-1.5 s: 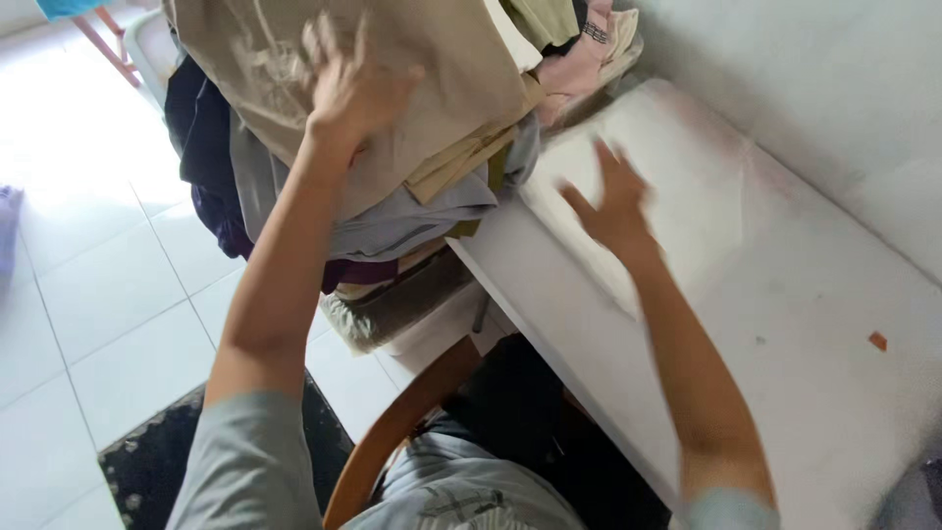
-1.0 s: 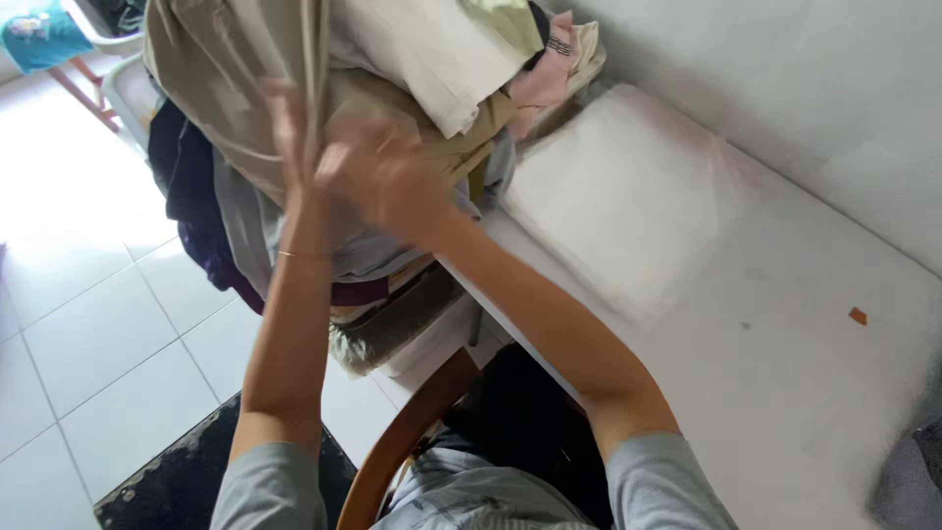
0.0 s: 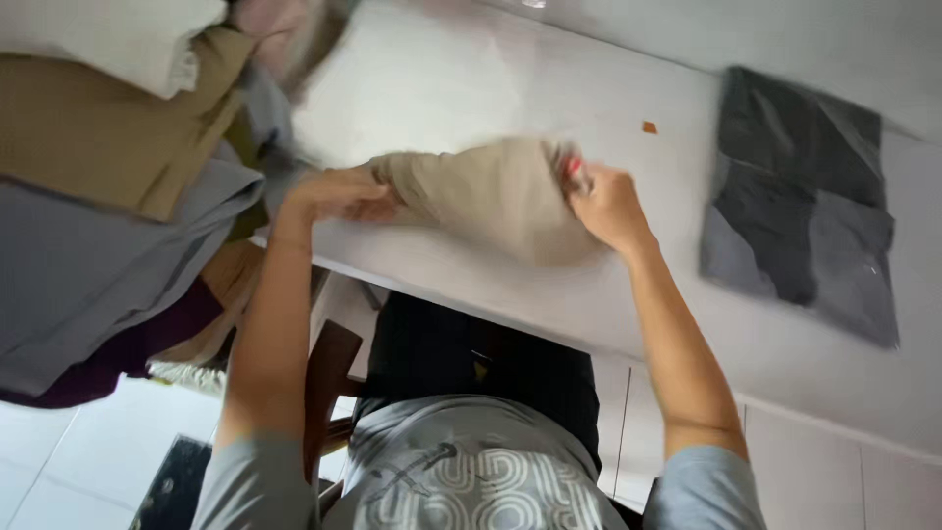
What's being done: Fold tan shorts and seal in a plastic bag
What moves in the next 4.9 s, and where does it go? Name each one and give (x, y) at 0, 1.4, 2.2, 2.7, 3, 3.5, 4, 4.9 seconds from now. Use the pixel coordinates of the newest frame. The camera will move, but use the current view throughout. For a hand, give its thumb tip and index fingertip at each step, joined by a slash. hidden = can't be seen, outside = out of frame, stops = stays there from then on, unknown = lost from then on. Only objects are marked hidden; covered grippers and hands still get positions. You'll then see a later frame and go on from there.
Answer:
tan shorts with red logo: (486, 194) (563, 218) (556, 196) (529, 204) (531, 207) (532, 205) (538, 211) (545, 199)
left hand: (394, 192)/(383, 201) (437, 156)/(431, 146) (459, 146)/(435, 121) (446, 170)/(417, 142) (447, 160)/(419, 130) (404, 155)/(379, 122) (383, 155)/(361, 118) (460, 160)/(447, 126)
right hand: (563, 192)/(567, 185) (708, 197)/(698, 201) (706, 273)/(719, 273) (538, 196)/(544, 163) (675, 205)/(680, 208) (691, 193)/(697, 163) (695, 177)/(698, 177) (641, 234)/(653, 212)

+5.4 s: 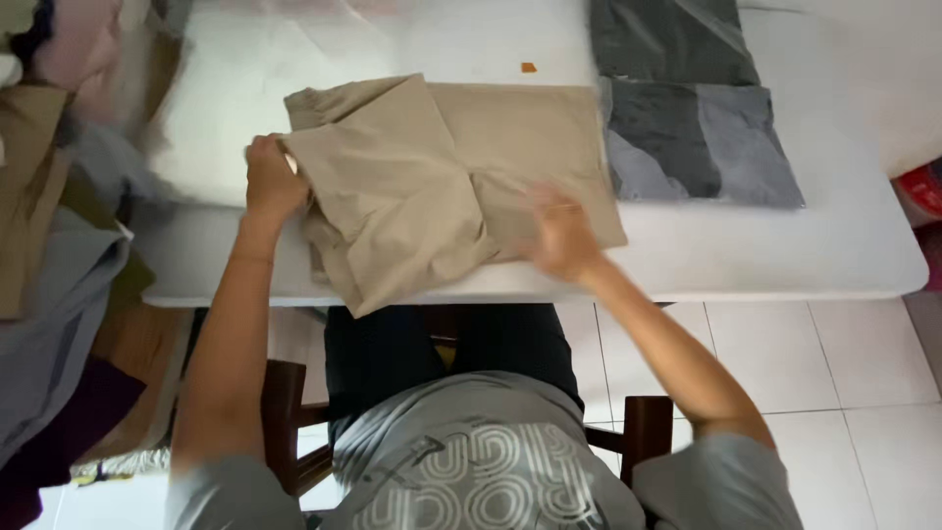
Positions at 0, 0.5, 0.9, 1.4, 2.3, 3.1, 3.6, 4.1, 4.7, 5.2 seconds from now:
left hand: (309, 157)/(294, 141) (315, 177)/(320, 177) (338, 218)/(298, 223) (326, 214)/(305, 219) (316, 219)/(305, 215) (292, 250)/(273, 222) (310, 209)/(305, 204) (312, 126)/(305, 118) (394, 127)/(395, 121) (346, 91)/(340, 99)
right hand: (514, 242)/(520, 197) (516, 183)/(528, 167) (614, 209)/(637, 195) (627, 229)/(640, 227) (617, 223)/(626, 217) (633, 248)/(637, 244) (517, 182)/(539, 154) (401, 183)/(401, 154) (420, 146)/(424, 117) (536, 112)/(550, 89)

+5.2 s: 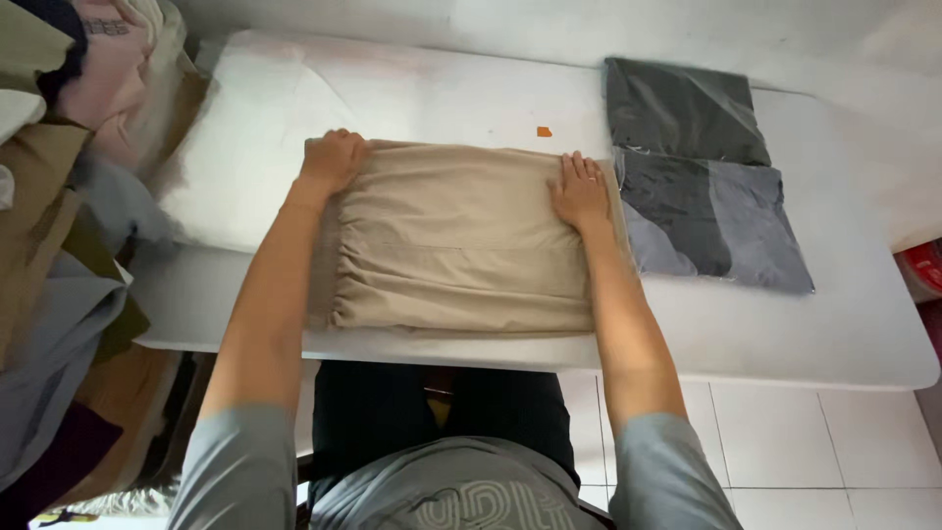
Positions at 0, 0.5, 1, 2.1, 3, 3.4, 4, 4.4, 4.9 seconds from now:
left hand: (369, 146)/(361, 151) (372, 140)/(366, 129) (409, 181)/(395, 159) (374, 152)/(363, 128) (311, 319)/(323, 321) (368, 275)/(372, 264) (416, 230)/(399, 202) (353, 225)/(316, 213) (308, 222)/(284, 215)
right hand: (551, 178)/(566, 157) (551, 181)/(566, 157) (510, 204)/(521, 180) (546, 189)/(568, 163) (544, 193)/(566, 169) (522, 195)/(549, 185) (543, 250)/(557, 222) (544, 304)/(548, 270) (613, 299)/(631, 267)

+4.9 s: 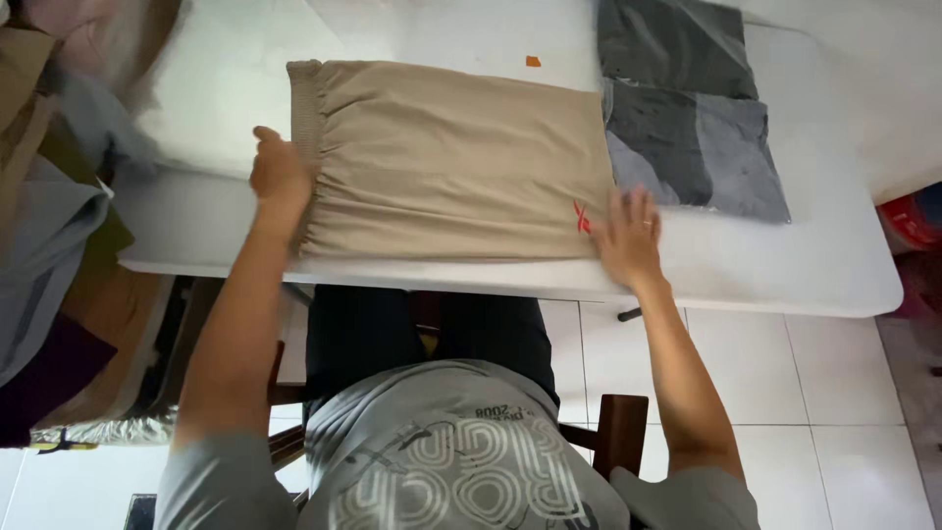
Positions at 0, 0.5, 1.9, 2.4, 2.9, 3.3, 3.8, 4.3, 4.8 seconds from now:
tan shorts with red logo: (453, 165) (452, 166) (446, 154) (433, 90) (423, 173) (425, 172) (429, 181) (421, 175) (419, 184)
left hand: (291, 150)/(265, 142) (317, 213)/(277, 215) (281, 192)/(298, 177) outside (368, 95)/(345, 76) (389, 127)/(372, 101) (376, 96)/(352, 77) (376, 92)/(348, 66) (498, 215)/(491, 212)
right hand: (597, 225)/(615, 194) (623, 229)/(634, 213) (612, 170)/(601, 157) (675, 43)/(676, 4) (482, 102)/(472, 91) (522, 111)/(536, 89) (561, 100)/(565, 99) (477, 115)/(481, 93) (545, 104)/(556, 91)

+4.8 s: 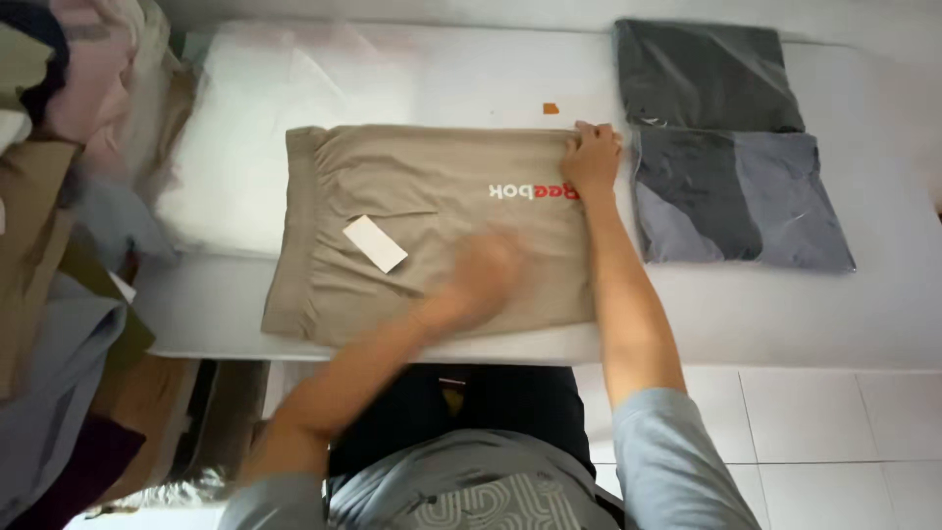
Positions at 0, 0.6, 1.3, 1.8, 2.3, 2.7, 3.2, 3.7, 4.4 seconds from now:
tan shorts with red logo: (442, 231) (436, 232) (367, 244) (362, 245) (362, 242) stops
left hand: (524, 265)/(516, 261) (573, 282)/(577, 265) (287, 316)/(279, 319) (283, 317)/(258, 288) (385, 247)/(354, 206) (400, 259)/(389, 227) (451, 292)/(445, 250) stops
right hand: (569, 144)/(580, 129) (567, 115)/(576, 99) (305, 152)/(303, 132) (424, 130)/(418, 110) (446, 139)/(442, 134) (446, 126)/(443, 118) (436, 140)/(433, 132) (440, 121)/(433, 117) (432, 121)/(435, 120)

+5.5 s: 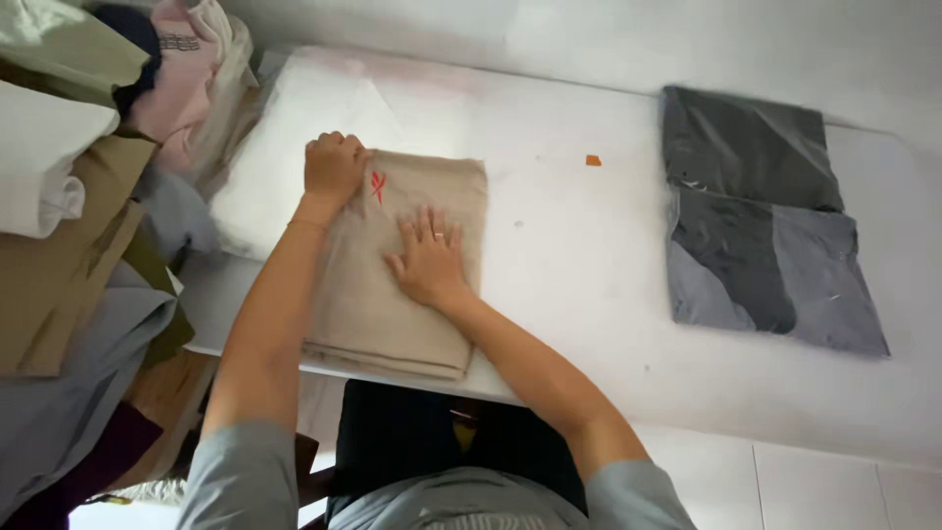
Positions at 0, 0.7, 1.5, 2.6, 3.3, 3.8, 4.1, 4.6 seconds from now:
tan shorts with red logo: (400, 262) (400, 262) (382, 192) (508, 267) (510, 262) (530, 273) (533, 280) (539, 280)
left hand: (362, 152)/(353, 153) (396, 195)/(376, 172) (310, 122)/(304, 134) (416, 211)/(406, 170) (405, 327)/(386, 309) (397, 297)/(385, 269) (390, 220)/(377, 201) (374, 196)/(379, 181)
right hand: (388, 256)/(403, 217) (414, 197)/(435, 171) (491, 124)/(487, 123) (542, 231)/(548, 202) (556, 235)/(579, 215) (637, 265)/(651, 259) (529, 252)/(550, 232) (519, 239)/(526, 227)

